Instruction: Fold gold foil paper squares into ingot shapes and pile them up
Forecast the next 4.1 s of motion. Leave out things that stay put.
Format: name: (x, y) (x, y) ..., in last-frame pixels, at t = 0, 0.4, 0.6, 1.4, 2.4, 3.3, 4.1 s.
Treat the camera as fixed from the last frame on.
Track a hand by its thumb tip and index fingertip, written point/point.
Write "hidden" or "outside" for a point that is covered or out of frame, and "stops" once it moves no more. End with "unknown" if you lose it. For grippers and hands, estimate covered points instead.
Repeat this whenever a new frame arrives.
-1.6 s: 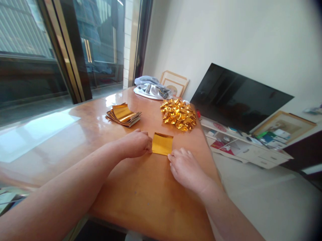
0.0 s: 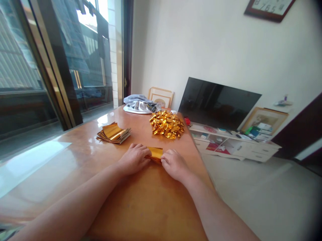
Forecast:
gold foil paper square: (155, 154) (156, 155) (156, 156) (154, 169) (152, 171) stops
left hand: (149, 161)/(150, 159) (152, 160)/(151, 160) (152, 157)/(152, 159) (149, 157)/(149, 156) (148, 158)/(148, 158) (147, 157)/(148, 157) (143, 163)/(143, 169)
right hand: (163, 159)/(162, 161) (158, 161)/(157, 161) (160, 158)/(160, 160) (165, 160)/(164, 159) (163, 164)/(162, 169) (162, 164)/(158, 163) (164, 165)/(160, 166)

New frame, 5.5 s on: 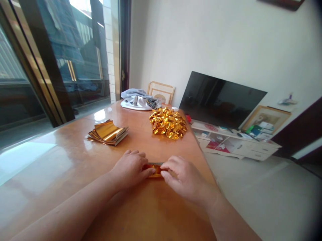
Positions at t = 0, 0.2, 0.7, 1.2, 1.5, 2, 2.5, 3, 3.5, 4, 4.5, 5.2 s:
left hand: (155, 170)/(146, 172) (153, 170)/(146, 170) (149, 167)/(146, 169) (150, 164)/(147, 169) (148, 166)/(146, 170) (149, 164)/(146, 170) (144, 160)/(145, 164) (139, 158)/(139, 161) (137, 164)/(141, 166) (144, 167)/(141, 166) (140, 167)/(141, 166) (148, 171)/(149, 175)
right hand: (165, 172)/(162, 173) (160, 184)/(158, 181) (157, 195)/(154, 179) (156, 193)/(156, 174) (155, 191)/(156, 173) (156, 191)/(156, 173) (155, 191)/(157, 170) (151, 190)/(155, 172) (151, 189)/(156, 171) (151, 188)/(156, 171) (151, 188)/(156, 171) (155, 190)/(157, 170)

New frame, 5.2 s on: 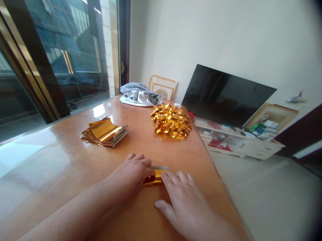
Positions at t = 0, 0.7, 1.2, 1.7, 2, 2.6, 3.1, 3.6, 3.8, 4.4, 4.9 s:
left hand: (149, 178)/(151, 183) (149, 177)/(152, 181) (149, 178)/(154, 180) (153, 180)/(154, 182) (152, 180)/(154, 182) (148, 179)/(151, 171) (145, 179)/(146, 168) (142, 175)/(145, 170) (142, 175)/(148, 170) (150, 180)/(148, 183) (150, 183)/(148, 182)
right hand: (159, 202)/(160, 177) (156, 209)/(162, 176) (155, 211)/(162, 175) (155, 218)/(163, 176) (161, 198)/(163, 178) (161, 182)/(157, 182) (160, 181)/(155, 181) (158, 182)/(154, 180) (158, 183)/(154, 180) (157, 197)/(155, 181) (155, 215)/(156, 184)

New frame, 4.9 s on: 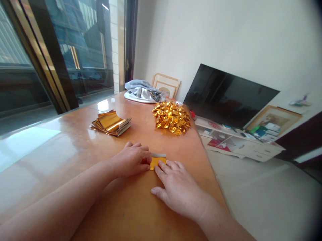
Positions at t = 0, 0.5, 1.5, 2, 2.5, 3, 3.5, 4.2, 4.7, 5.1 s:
gold foil paper square: (157, 161) (158, 162) (155, 161) (155, 161) (155, 162) (154, 162) (156, 159) (156, 165) (153, 163) (151, 164)
left hand: (149, 167)/(148, 166) (149, 167)/(148, 166) (142, 162)/(147, 169) (145, 160)/(148, 167) (147, 159)/(150, 155) (146, 160)/(146, 157) (152, 160)/(150, 155) (147, 165)/(151, 158) stops
right hand: (152, 190)/(154, 168) (166, 176)/(166, 168) (154, 179)/(148, 173) (149, 180)/(140, 174) (165, 157)/(166, 152) (165, 161)/(165, 160) (164, 156)/(164, 150) (164, 157)/(164, 150) (166, 159)/(162, 155) (155, 168)/(150, 167)

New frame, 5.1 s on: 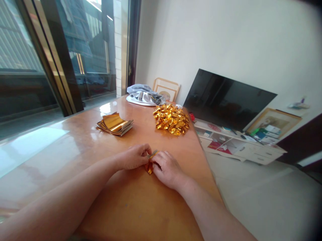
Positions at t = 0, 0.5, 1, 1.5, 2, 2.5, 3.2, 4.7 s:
left hand: (149, 160)/(150, 156) (142, 163)/(145, 166) (142, 165)/(146, 165) (141, 165)/(145, 165) (142, 164)/(145, 165) (143, 165)/(145, 165) (144, 164)/(145, 165) (141, 164)/(145, 165)
right hand: (155, 165)/(151, 165) (156, 166)/(150, 166) (156, 172)/(154, 167) (154, 174)/(152, 170) (153, 170)/(151, 170) (156, 170)/(153, 170) (160, 173)/(155, 166) (155, 164)/(153, 166)

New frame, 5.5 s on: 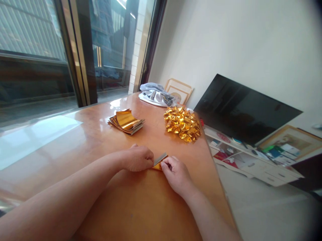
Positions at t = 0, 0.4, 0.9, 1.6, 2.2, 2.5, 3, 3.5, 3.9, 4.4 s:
left hand: (150, 163)/(148, 169) (150, 163)/(148, 170) (153, 163)/(145, 168) (152, 164)/(149, 168) (153, 165)/(152, 166) (154, 165)/(159, 168) stops
right hand: (164, 164)/(163, 168) (163, 164)/(162, 167) (163, 164)/(163, 168) (163, 164)/(163, 168) (163, 165)/(161, 166) (164, 164)/(162, 164) (166, 166)/(170, 166) (173, 168)/(174, 168) (165, 169)/(163, 170) (158, 169)/(164, 169)

